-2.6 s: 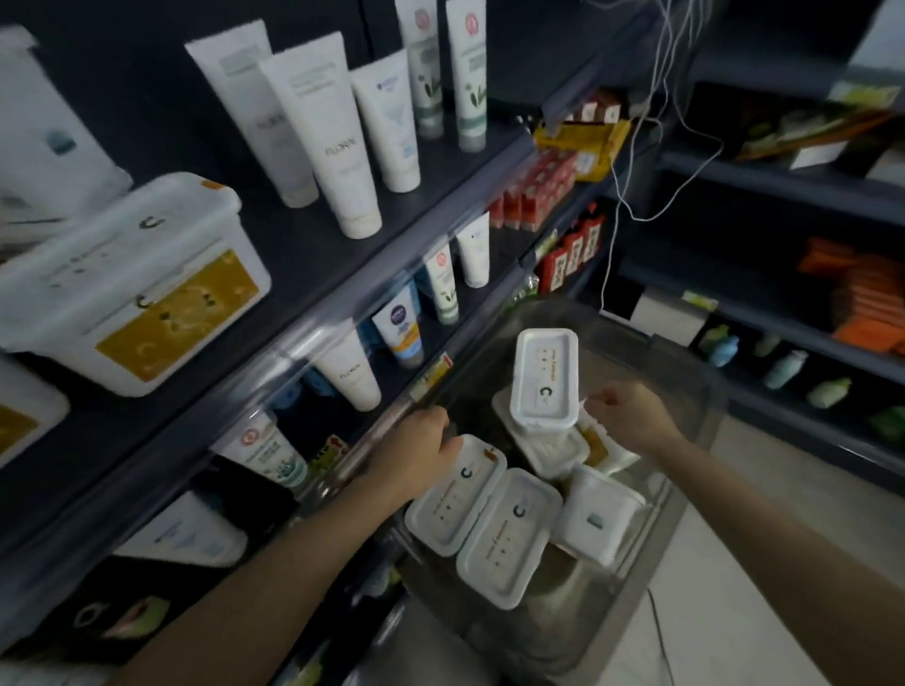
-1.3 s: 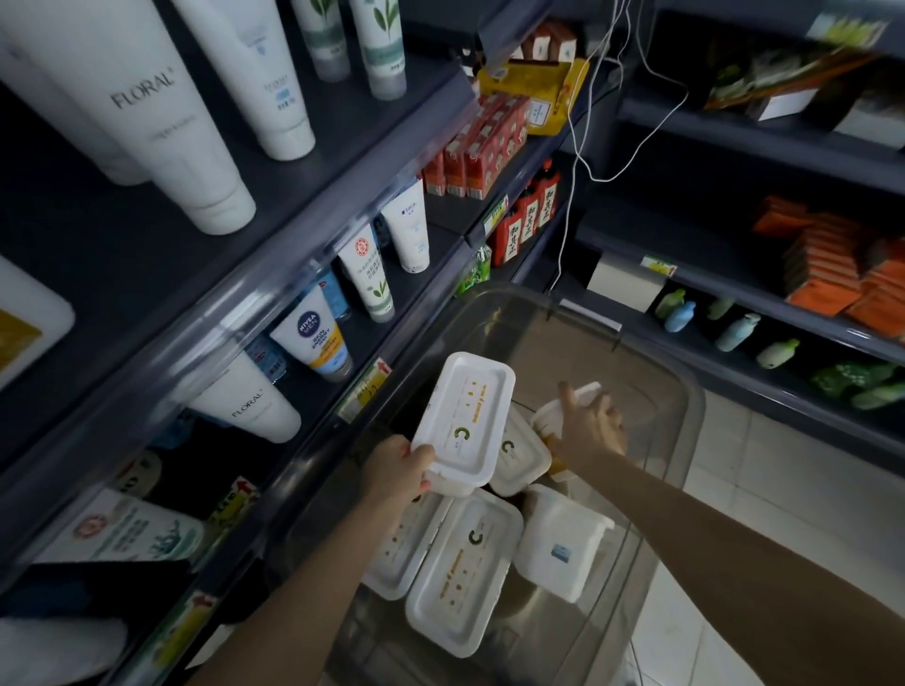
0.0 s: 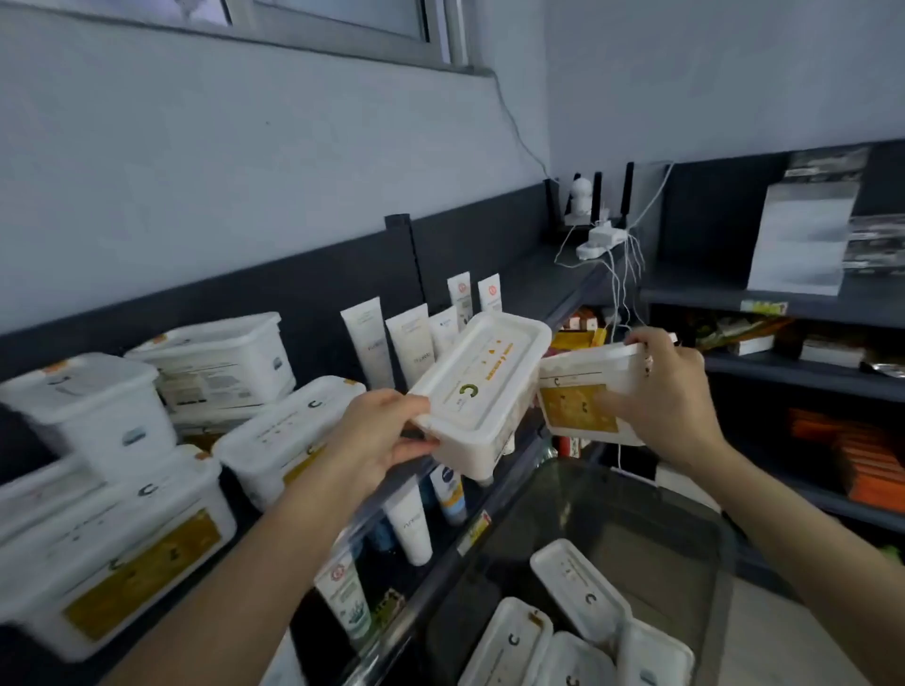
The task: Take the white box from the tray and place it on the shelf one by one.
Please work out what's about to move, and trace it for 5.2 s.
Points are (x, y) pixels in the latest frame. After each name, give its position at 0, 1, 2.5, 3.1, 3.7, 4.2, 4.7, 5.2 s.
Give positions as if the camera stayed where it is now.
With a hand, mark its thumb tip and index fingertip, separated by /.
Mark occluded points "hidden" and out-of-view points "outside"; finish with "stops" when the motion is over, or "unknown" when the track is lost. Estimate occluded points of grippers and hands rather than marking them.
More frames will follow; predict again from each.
white box with yellow label: (478, 392) (104, 450) outside (25, 509) (29, 501) (8, 508) outside outside
white box with yellow label: (594, 393) (306, 374) (255, 384) (267, 382) (284, 383) stops
left hand: (429, 406)/(426, 410) (8, 464)/(11, 467) outside outside outside (6, 541)/(2, 480) (2, 530)/outside outside
right hand: (598, 395)/(629, 332) (302, 380)/(325, 317) (262, 380)/(272, 319) (283, 390)/(283, 342) (300, 394)/(291, 327) (300, 395)/(292, 324) (295, 391)/(299, 313) (290, 387)/(301, 315)

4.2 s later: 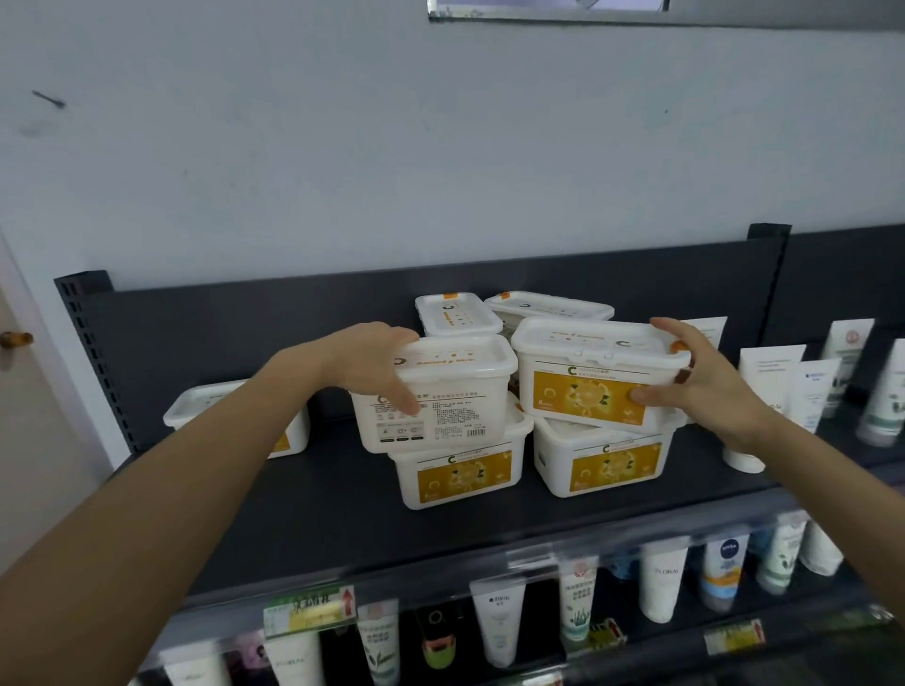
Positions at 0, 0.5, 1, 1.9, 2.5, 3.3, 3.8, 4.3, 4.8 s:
white box with yellow label: (433, 392) (428, 387) (438, 323) (498, 271) (505, 268) stops
white box with yellow label: (598, 373) (596, 370) (596, 374) (575, 374) (572, 365) (592, 374) stops
left hand: (419, 411)/(422, 369) (419, 403)/(413, 371) (431, 323)/(422, 271) (529, 253)/(502, 226) (659, 362)/(650, 327) outside outside outside outside
right hand: (632, 394)/(646, 322) (628, 389)/(656, 313) (625, 384)/(655, 315) (618, 384)/(656, 322) (673, 436)/(721, 358) outside outside outside outside

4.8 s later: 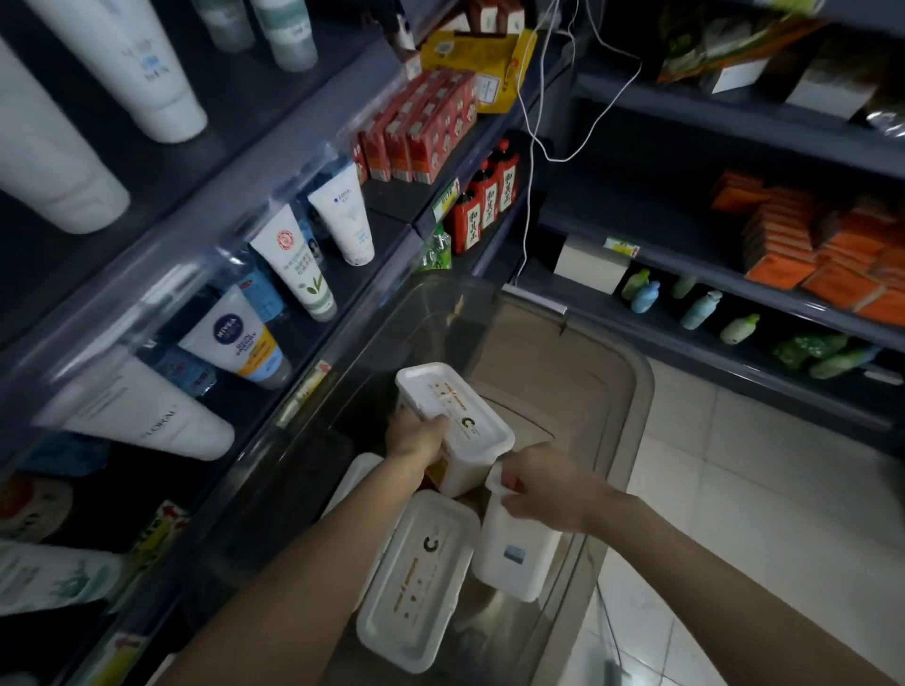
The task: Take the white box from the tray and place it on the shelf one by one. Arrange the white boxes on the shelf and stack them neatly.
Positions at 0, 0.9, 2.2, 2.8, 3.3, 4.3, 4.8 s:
white box with yellow label: (454, 424) (278, 513) hidden hidden hidden hidden hidden
white box with yellow label: (518, 537) (462, 489) hidden hidden hidden hidden hidden
left hand: (444, 420)/(440, 412) (242, 457)/(222, 494) unknown
right hand: (507, 498)/(526, 503) (451, 366)/(454, 384) unknown

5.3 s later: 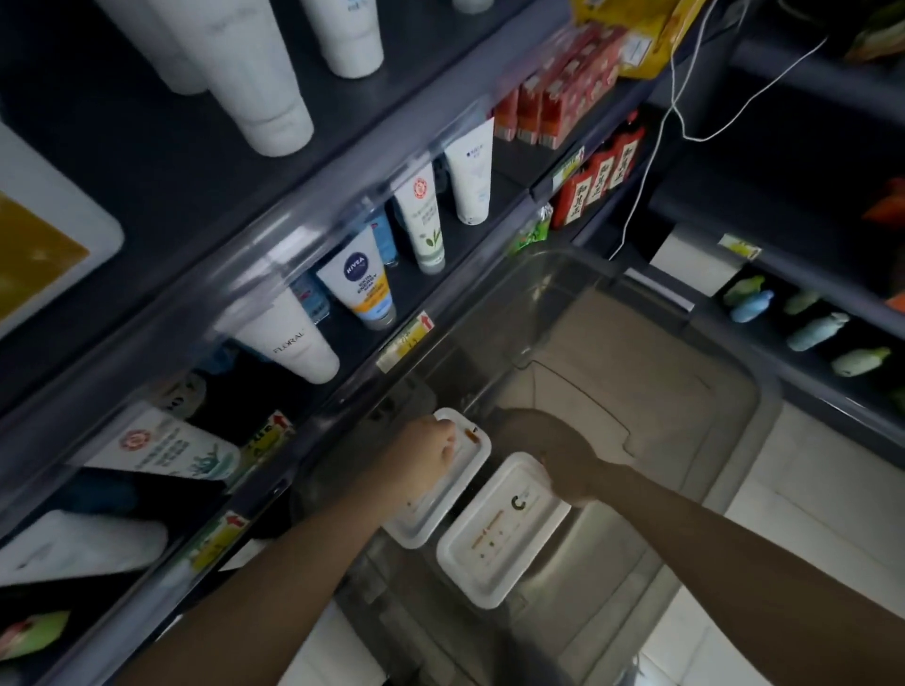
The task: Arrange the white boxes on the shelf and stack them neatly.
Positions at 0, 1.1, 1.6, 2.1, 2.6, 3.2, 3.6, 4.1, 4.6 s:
white box with yellow label: (436, 478) (443, 483) (419, 559) outside hidden hidden hidden hidden hidden
white box with yellow label: (503, 529) (552, 505) (554, 488) outside hidden hidden hidden hidden hidden
left hand: (454, 438)/(451, 435) (448, 460)/(439, 453) (360, 498)/(325, 512) unknown
right hand: (545, 469)/(536, 449) (572, 459)/(568, 436) (590, 430)/(607, 427) unknown

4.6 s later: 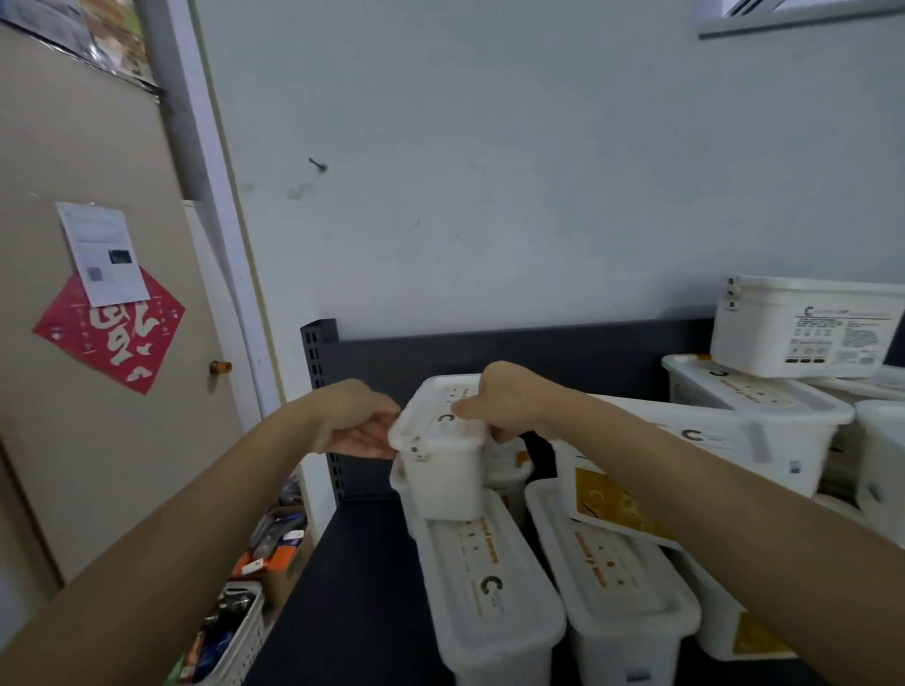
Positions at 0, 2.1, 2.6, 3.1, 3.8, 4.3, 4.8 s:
white box with yellow label: (488, 594) (488, 594) (488, 594) (468, 600) (376, 549) (370, 544) (376, 557)
white box with yellow label: (450, 443) (406, 430) (387, 427) (383, 418) stops
white box with yellow label: (474, 478) (415, 506) (399, 502) (396, 480) stops
left hand: (403, 418)/(404, 434) (350, 406)/(373, 433) (326, 400)/(348, 429) (425, 501)/(439, 496) (317, 522)/(311, 540) (330, 499)/(326, 475) (563, 414)/(573, 441)
right hand: (456, 407)/(475, 416) (430, 420)/(451, 399) (410, 435)/(418, 399) (413, 589)/(447, 575) (419, 545)/(415, 535) (422, 538)/(419, 518) (703, 442)/(736, 407)

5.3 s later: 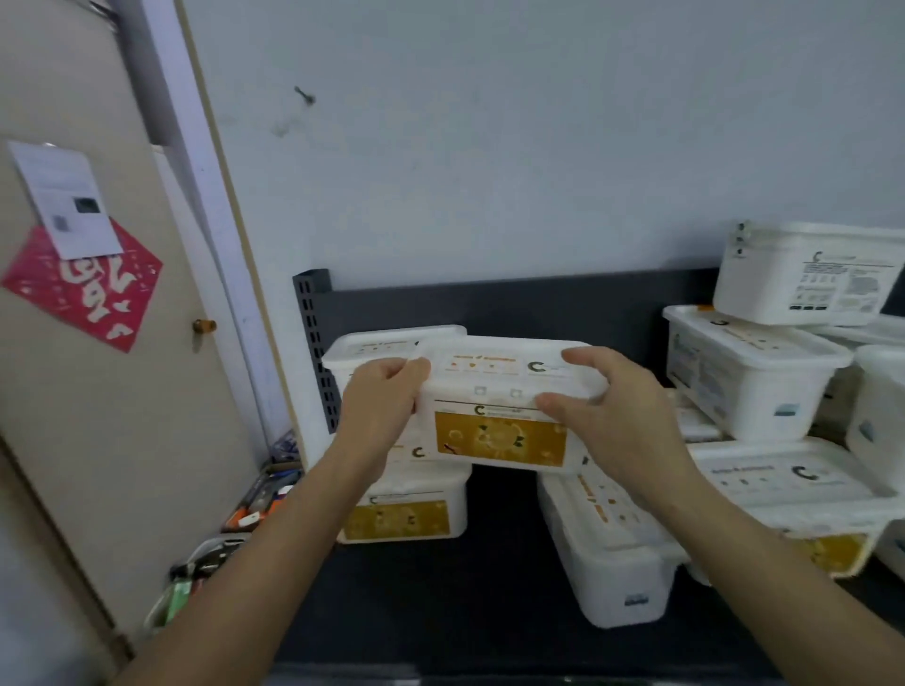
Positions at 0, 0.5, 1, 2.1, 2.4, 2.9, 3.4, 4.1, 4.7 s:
white box with yellow label: (608, 545) (608, 545) (608, 545) (608, 545) (608, 545) (608, 545) (611, 518) (558, 546) (401, 579)
white box with yellow label: (509, 403) (379, 419) stops
left hand: (429, 360)/(434, 380) (300, 379)/(299, 411) (299, 389)/(308, 418) (325, 351)/(350, 373) (342, 321)/(341, 324) (462, 335)/(455, 324) (577, 465)/(574, 467) (580, 514)/(567, 523) (399, 544)/(383, 525)
right hand: (540, 391)/(562, 343) (408, 389)/(429, 357) (421, 407)/(429, 379) (441, 337)/(424, 365) (485, 354)/(485, 377) (548, 389)/(547, 383) (635, 487)/(593, 466) (587, 457)/(586, 473) (468, 540)/(464, 547)

